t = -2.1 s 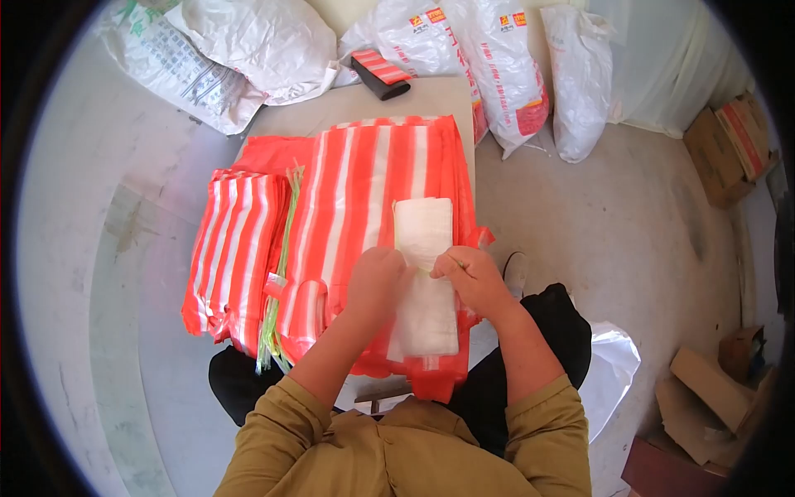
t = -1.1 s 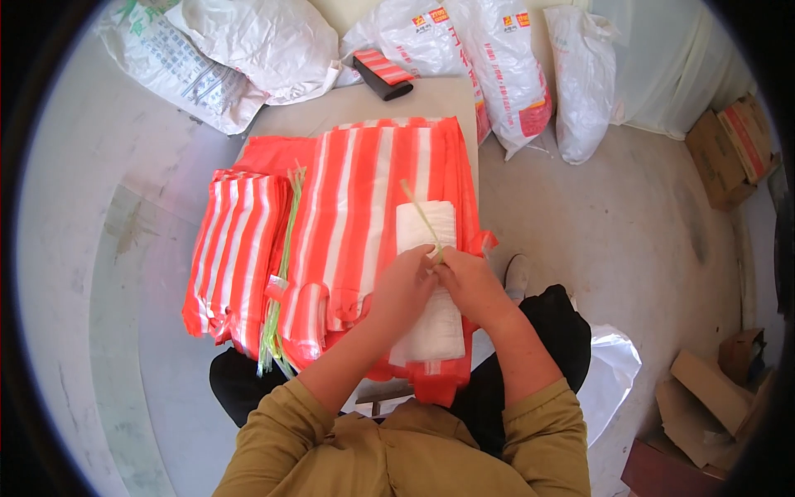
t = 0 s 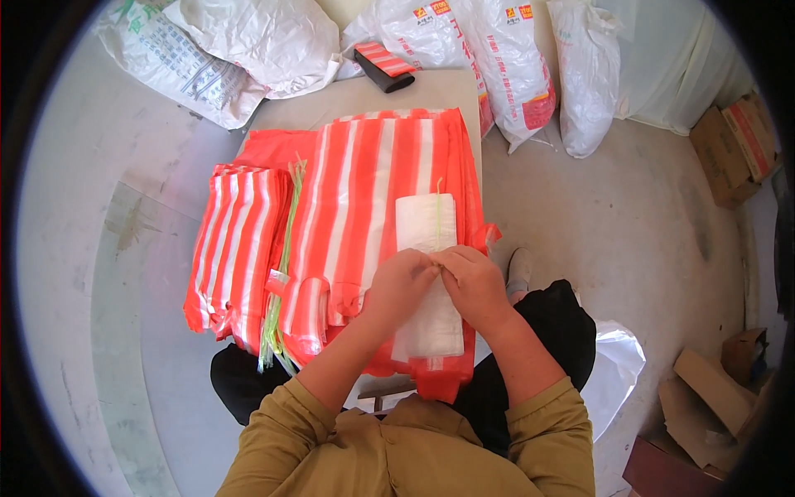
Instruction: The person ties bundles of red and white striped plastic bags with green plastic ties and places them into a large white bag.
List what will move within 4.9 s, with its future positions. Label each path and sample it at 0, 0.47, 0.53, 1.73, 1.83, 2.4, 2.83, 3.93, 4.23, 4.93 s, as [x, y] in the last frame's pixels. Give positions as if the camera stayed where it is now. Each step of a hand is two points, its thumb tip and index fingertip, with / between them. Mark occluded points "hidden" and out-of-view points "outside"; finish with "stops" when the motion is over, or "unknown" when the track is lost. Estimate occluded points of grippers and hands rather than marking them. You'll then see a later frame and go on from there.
folded bundle of white plastic bags: [429, 276] [427, 275] [427, 275] [403, 291] [402, 293] [407, 292] [390, 272] [632, 307] [579, 401] [565, 373]
green plastic tie: [439, 252] [441, 273] [441, 274] [402, 289] [398, 292] [393, 279] [389, 269] [624, 311] [581, 399] [562, 380]
left hand: [432, 270]/[427, 269] [432, 276]/[427, 272] [431, 276]/[427, 272] [374, 297]/[400, 289] [388, 312]/[402, 290] [404, 321]/[392, 292] [389, 304]/[383, 277] [390, 338]/[392, 297] [362, 302]/[359, 265] [362, 311]/[364, 270]
right hand: [446, 266]/[436, 255] [444, 282]/[449, 278] [443, 283]/[448, 279] [440, 282]/[420, 263] [424, 285]/[404, 262] [377, 283]/[373, 251] [411, 282]/[418, 236] [627, 348]/[663, 305] [577, 420]/[598, 397] [526, 391]/[538, 374]

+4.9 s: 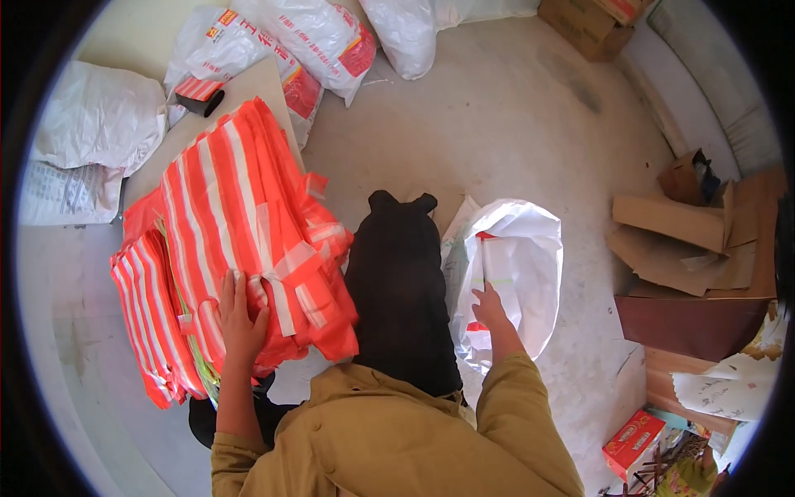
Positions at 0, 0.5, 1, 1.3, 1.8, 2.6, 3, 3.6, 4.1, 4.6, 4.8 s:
bunch of red and white striped plastic bags: [224, 226] [224, 226] [224, 226] [224, 226] [232, 241] [240, 228] [232, 234] [232, 230] stops
left hand: [261, 310]/[241, 274] [264, 303]/[242, 276] [273, 306]/[250, 276] [279, 325]/[257, 294] [281, 351]/[258, 324] [293, 348]/[266, 323] [275, 348]/[244, 325] [196, 304]/[197, 282] [185, 331]/[181, 312] [242, 321]/[225, 301] [215, 318]/[207, 313]
right hand: [471, 307]/[474, 287] [484, 306]/[493, 295] [487, 277]/[491, 270] [496, 232]/[497, 224] [313, 280]/[301, 271] [261, 245]/[263, 246] [259, 253]/[264, 256] [249, 265]/[254, 270] [258, 284]/[252, 279] [254, 292]/[247, 286] [252, 293]/[244, 287]

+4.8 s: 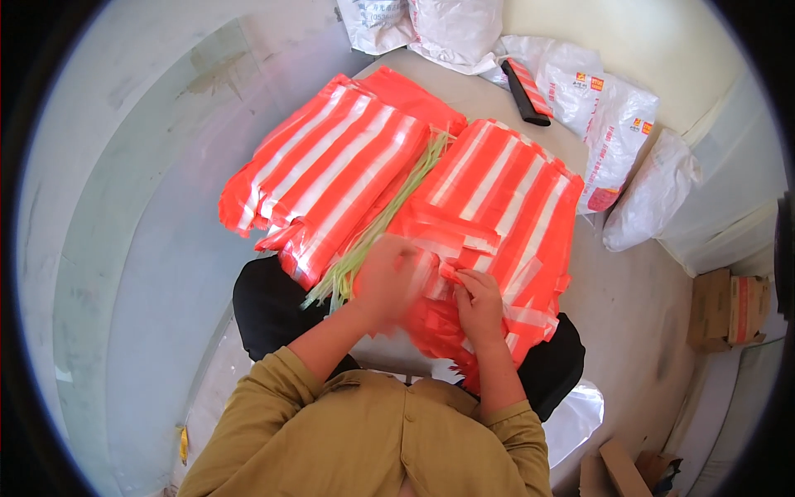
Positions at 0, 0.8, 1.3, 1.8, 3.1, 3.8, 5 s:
left hand: [415, 263]/[418, 253] [442, 229]/[444, 223] [459, 227]/[465, 222] [459, 240]/[462, 237] [445, 271]/[461, 255] [458, 268]/[465, 261] [461, 263]/[461, 268]
right hand: [460, 285]/[458, 273] [458, 288]/[456, 274] [456, 290]/[454, 279] [458, 285]/[456, 272] [559, 312]/[552, 293] [526, 333]/[539, 306] [496, 322]/[530, 299]

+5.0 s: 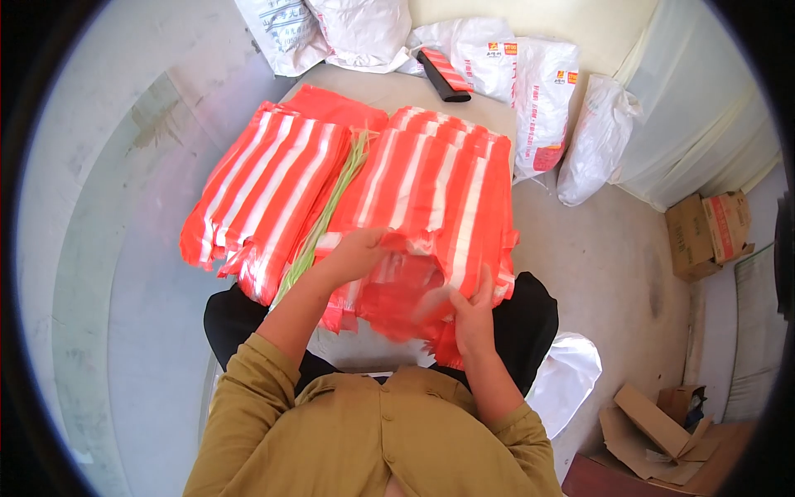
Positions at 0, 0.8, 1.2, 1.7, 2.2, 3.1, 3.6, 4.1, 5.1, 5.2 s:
bunch of red and white striped plastic bags: [427, 209] [419, 215] [418, 212] [418, 208] [422, 205] [423, 207] [422, 206] [422, 205] [418, 225] [419, 226]
left hand: [399, 243]/[402, 248] [381, 292]/[405, 279] [396, 294]/[406, 285] [389, 292]/[408, 284] [389, 287]/[405, 281] [396, 271]/[398, 253] [391, 283]/[405, 259] [392, 268]/[405, 252] [361, 286]/[369, 274] [365, 277]/[364, 265]
right hand: [451, 292]/[482, 264] [466, 309]/[463, 288] [441, 258]/[429, 251] [418, 264]/[417, 247] [412, 262]/[410, 240] [417, 286]/[412, 270] [419, 281]/[414, 264] [424, 278]/[415, 259] [451, 286]/[438, 277] [454, 276]/[442, 268]

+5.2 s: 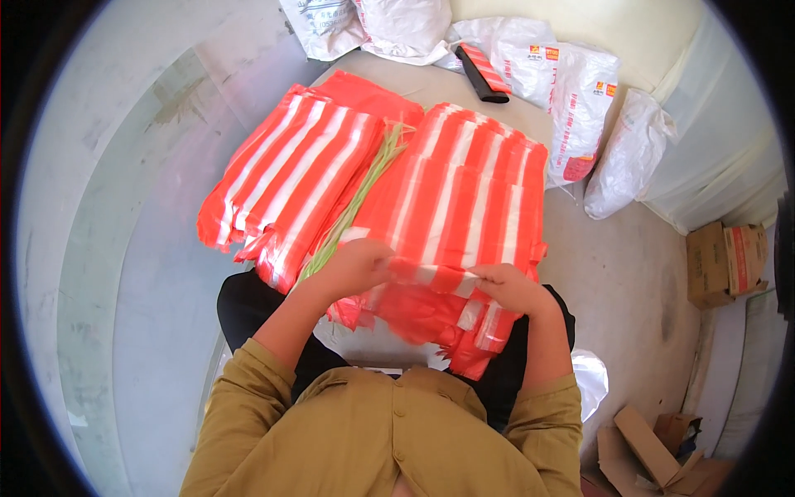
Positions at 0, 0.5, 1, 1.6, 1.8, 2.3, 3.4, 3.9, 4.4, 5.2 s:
bunch of red and white striped plastic bags: [447, 229] [452, 227] [452, 227] [447, 228] [445, 226] [448, 229] [455, 233] [453, 244] stops
left hand: [387, 276]/[387, 264] [396, 252]/[379, 255] [391, 245]/[382, 249] [363, 243]/[362, 235] [365, 250]/[366, 241] [377, 274]/[381, 245] [367, 260]/[376, 251] [379, 229]/[375, 223] [384, 239]/[381, 216] [380, 257]/[381, 239]
right hand: [478, 284]/[466, 274] [494, 272]/[494, 252] [506, 288]/[513, 269] [510, 280]/[512, 275] [512, 277]/[511, 274] [503, 296]/[507, 273] [520, 293]/[518, 279] [519, 268]/[516, 272] [522, 266]/[518, 267] [517, 273]/[514, 270]

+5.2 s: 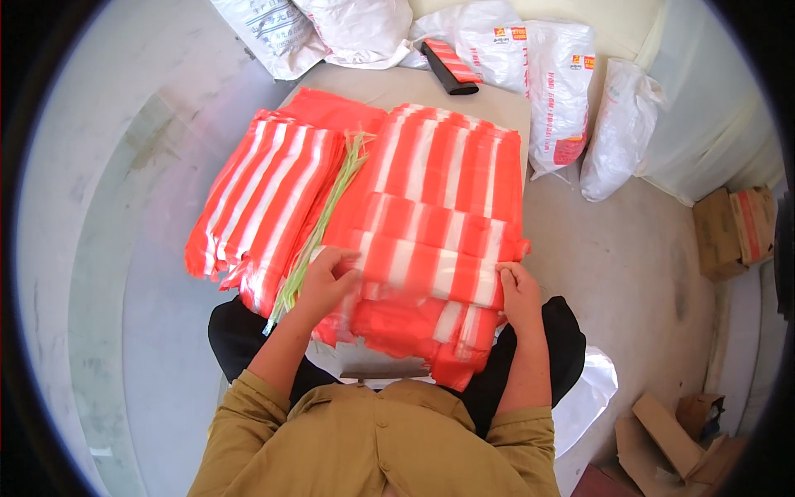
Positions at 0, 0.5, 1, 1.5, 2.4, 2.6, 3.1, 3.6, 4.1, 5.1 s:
bunch of red and white striped plastic bags: [427, 253] [428, 252] [424, 252] [426, 252] [427, 269] [426, 277] [430, 270] [429, 262] stops
left hand: [354, 272]/[353, 254] [358, 277]/[358, 252] [346, 271]/[357, 248] [355, 273]/[370, 248] [357, 287]/[368, 268] [360, 295]/[363, 270] [372, 257]/[367, 247] [373, 238]/[362, 218] [369, 244]/[370, 229] [395, 273]/[407, 250]
right hand: [501, 275]/[499, 271] [485, 309]/[495, 274] [482, 313]/[494, 276] [473, 299]/[471, 272] [496, 300]/[490, 287] [503, 289]/[496, 287] [509, 286]/[524, 256] [514, 273]/[519, 256] [515, 268]/[514, 258] [464, 284]/[458, 259]

